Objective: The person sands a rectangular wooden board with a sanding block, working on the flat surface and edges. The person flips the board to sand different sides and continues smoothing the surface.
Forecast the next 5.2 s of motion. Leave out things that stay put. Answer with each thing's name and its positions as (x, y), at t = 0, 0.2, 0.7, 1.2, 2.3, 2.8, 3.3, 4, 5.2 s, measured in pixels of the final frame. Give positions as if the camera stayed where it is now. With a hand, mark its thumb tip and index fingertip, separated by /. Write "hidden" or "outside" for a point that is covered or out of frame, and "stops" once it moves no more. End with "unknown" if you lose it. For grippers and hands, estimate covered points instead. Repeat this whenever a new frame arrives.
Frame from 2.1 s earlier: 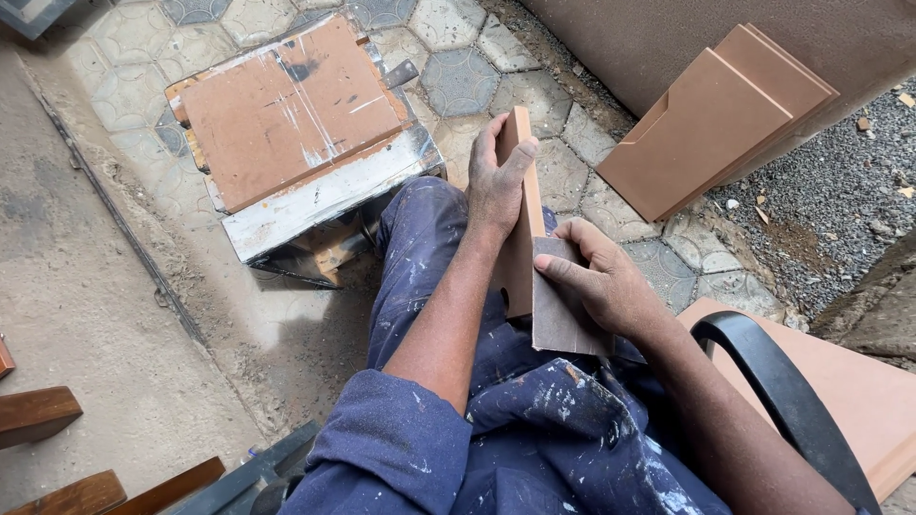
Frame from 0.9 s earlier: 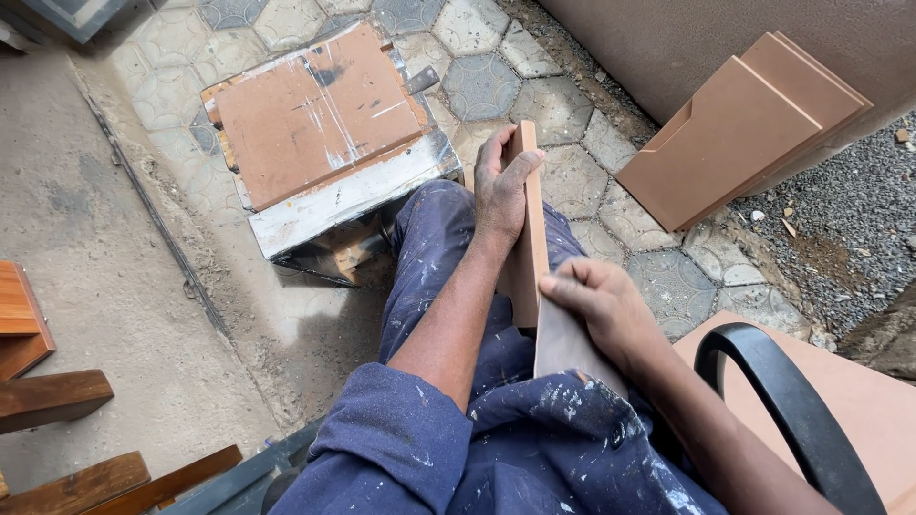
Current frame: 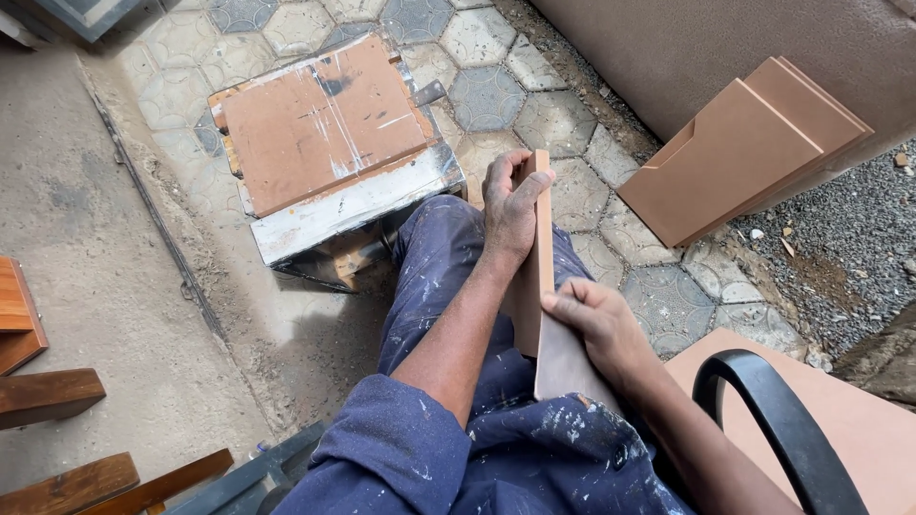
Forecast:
tan rectangular board with notched handle: (538, 257) (530, 268) (530, 278) (526, 284) (527, 281) (532, 272) (536, 288) (489, 216) (432, 190)
folded gray-brown sandpaper: (565, 360) (555, 271) (544, 232) (535, 253) (539, 230) (548, 209) (540, 249) (512, 317) (405, 228)
left hand: (549, 172)/(534, 158) (532, 160)/(527, 159) (533, 149)/(537, 176) (528, 152)/(533, 179) (506, 134)/(540, 158) (524, 114)/(566, 147) (521, 135)/(556, 160) (440, 109)/(471, 161) (388, 170)/(384, 198)
right hand: (542, 302)/(558, 318) (540, 211)/(553, 226) (539, 171)/(552, 186) (534, 189)/(548, 206) (512, 181)/(551, 148) (519, 164)/(558, 86) (526, 194)/(582, 153) (454, 277)/(482, 195) (394, 179)/(395, 192)

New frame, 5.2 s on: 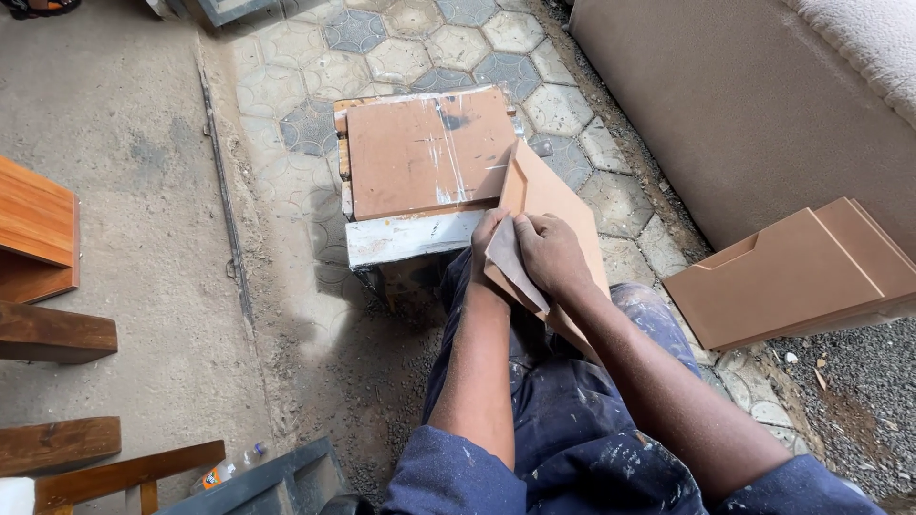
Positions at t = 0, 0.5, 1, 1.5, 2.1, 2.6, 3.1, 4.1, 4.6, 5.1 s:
tan rectangular board with notched handle: (558, 236) (539, 167) (468, 155) (476, 168) (477, 165) (484, 156) (493, 148) (501, 138) stops
folded gray-brown sandpaper: (512, 263) (538, 249) (533, 223) (550, 215) (549, 168) (519, 184) (535, 201) (557, 187) (522, 211) (555, 188)
left hand: (520, 207)/(510, 231) (509, 198)/(515, 198) (512, 177)/(522, 182) (518, 195)/(536, 208) (419, 227)/(450, 234) (445, 226)/(474, 228) (475, 219)/(506, 222) (513, 167)/(472, 140) stops
right hand: (518, 217)/(510, 228) (513, 205)/(512, 200) (531, 179)/(529, 174) (552, 175)/(556, 174) (564, 158)/(566, 153) (506, 191)/(537, 180) (526, 201)/(546, 195) (536, 170)/(551, 176) (502, 190)/(523, 199) (536, 168)/(554, 175)

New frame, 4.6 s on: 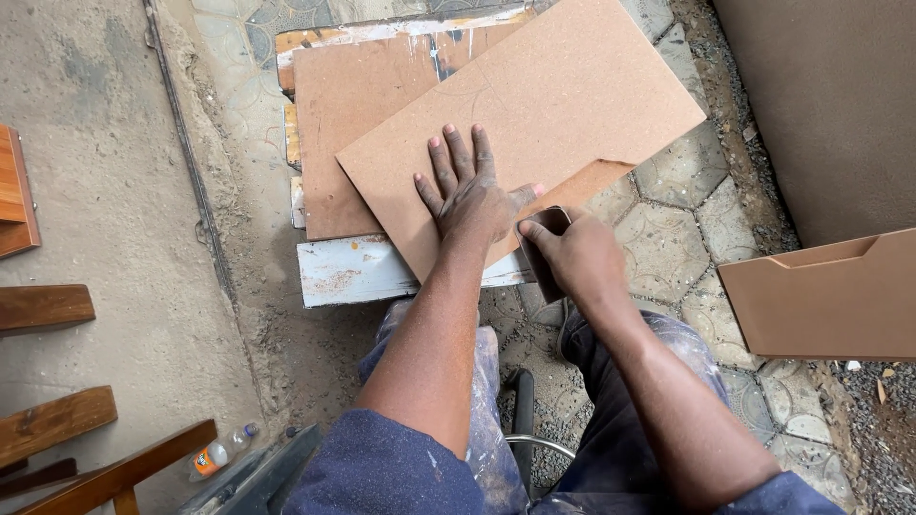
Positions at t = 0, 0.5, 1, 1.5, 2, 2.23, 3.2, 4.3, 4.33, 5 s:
folded gray-brown sandpaper: (544, 250) (597, 220) (532, 266) (536, 253) (537, 270) (590, 226) (579, 229) (540, 261) (544, 255) (616, 223)
left hand: (537, 186)/(476, 129) (537, 183)/(474, 131) (537, 187)/(473, 130) (535, 183)/(474, 130) (537, 184)/(475, 131) (536, 187)/(479, 132) (519, 199)/(489, 142) stops
right hand: (516, 221)/(548, 225) (572, 189)/(599, 194) (520, 233)/(555, 250) (531, 234)/(558, 231) (520, 242)/(542, 247) (553, 211)/(592, 221) (555, 202)/(590, 208) (533, 240)/(556, 247) (548, 231)/(566, 236) (591, 249)/(563, 198)

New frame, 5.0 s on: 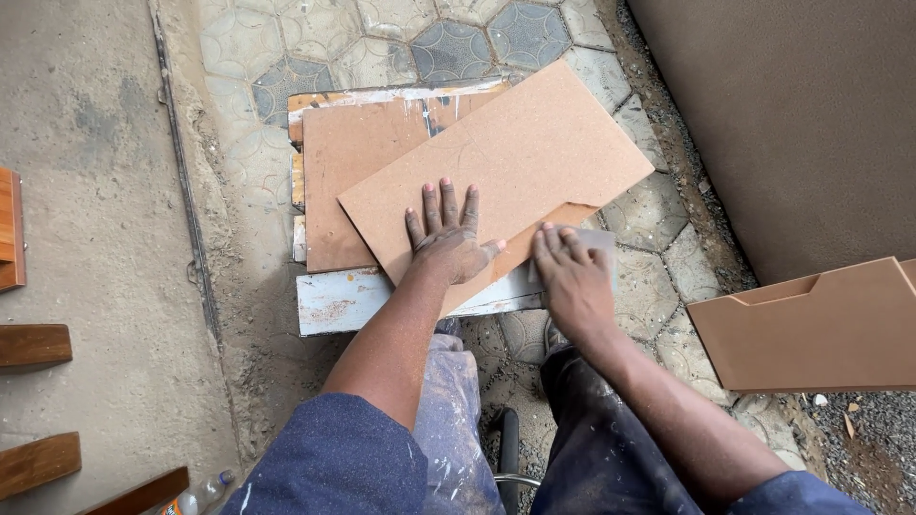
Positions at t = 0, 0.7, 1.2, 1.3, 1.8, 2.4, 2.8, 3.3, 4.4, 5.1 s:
folded gray-brown sandpaper: (584, 257) (550, 269) (603, 239) (543, 277) (568, 256) (578, 272) (600, 236) (541, 279) (531, 275) (513, 286)
right hand: (563, 281)/(537, 236) (535, 293)/(505, 262) (582, 251)/(559, 231) (528, 303)/(501, 276) (557, 269)/(545, 240) (579, 277)/(550, 246) (579, 241)/(555, 227) (513, 300)/(493, 276) (516, 245)/(555, 236) (501, 249)/(527, 247)

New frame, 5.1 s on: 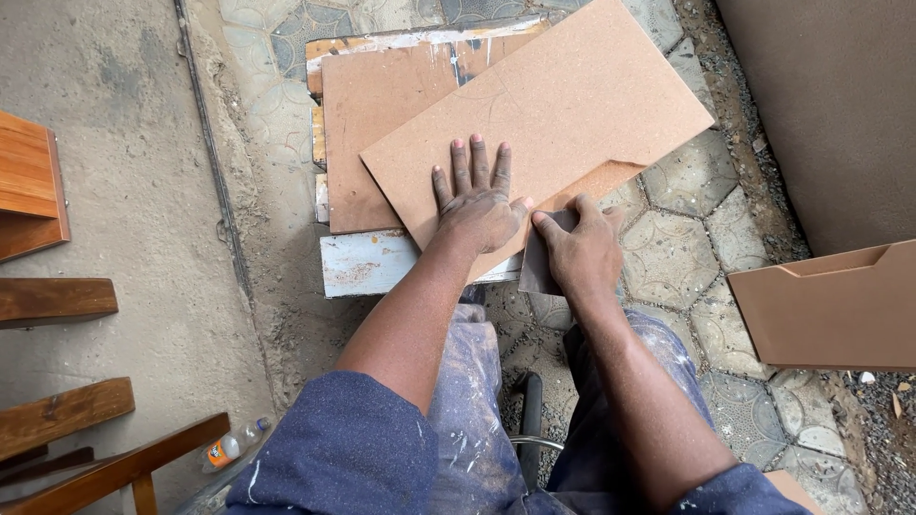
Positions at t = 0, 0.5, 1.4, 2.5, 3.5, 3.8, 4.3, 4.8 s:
folded gray-brown sandpaper: (547, 253) (533, 277) (545, 258) (572, 235) (546, 273) (549, 268) (538, 273) (557, 238)
right hand: (535, 213)/(563, 211) (529, 239)/(553, 240) (528, 223)/(552, 226) (563, 194)/(586, 202) (531, 235)/(557, 239) (532, 231)/(549, 232) (527, 231)/(549, 240) (551, 239)/(549, 220)

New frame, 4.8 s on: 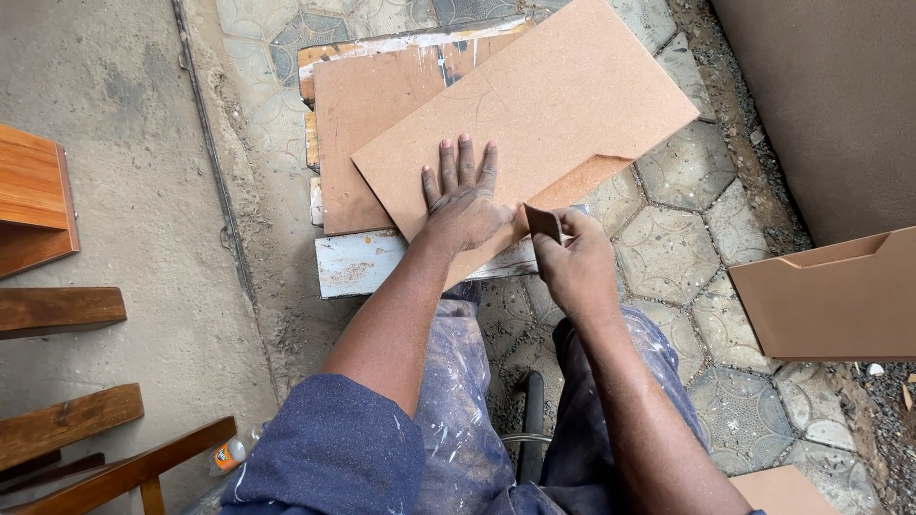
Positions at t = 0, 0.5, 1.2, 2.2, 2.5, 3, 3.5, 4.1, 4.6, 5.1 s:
folded gray-brown sandpaper: (544, 233) (506, 272) (536, 241) (518, 276) (522, 247) (524, 242) (519, 245) (521, 257) (517, 246) (521, 242)
left hand: (514, 212)/(489, 146) (506, 194)/(489, 145) (507, 200)/(491, 146) stops
right hand: (538, 234)/(536, 216) (491, 268)/(516, 235) (539, 238)/(543, 242) (525, 276)/(529, 280) (523, 248)/(526, 254) (534, 242)/(535, 248) (528, 244)/(530, 252) (519, 252)/(521, 263) (509, 229)/(507, 238) (535, 242)/(538, 256)

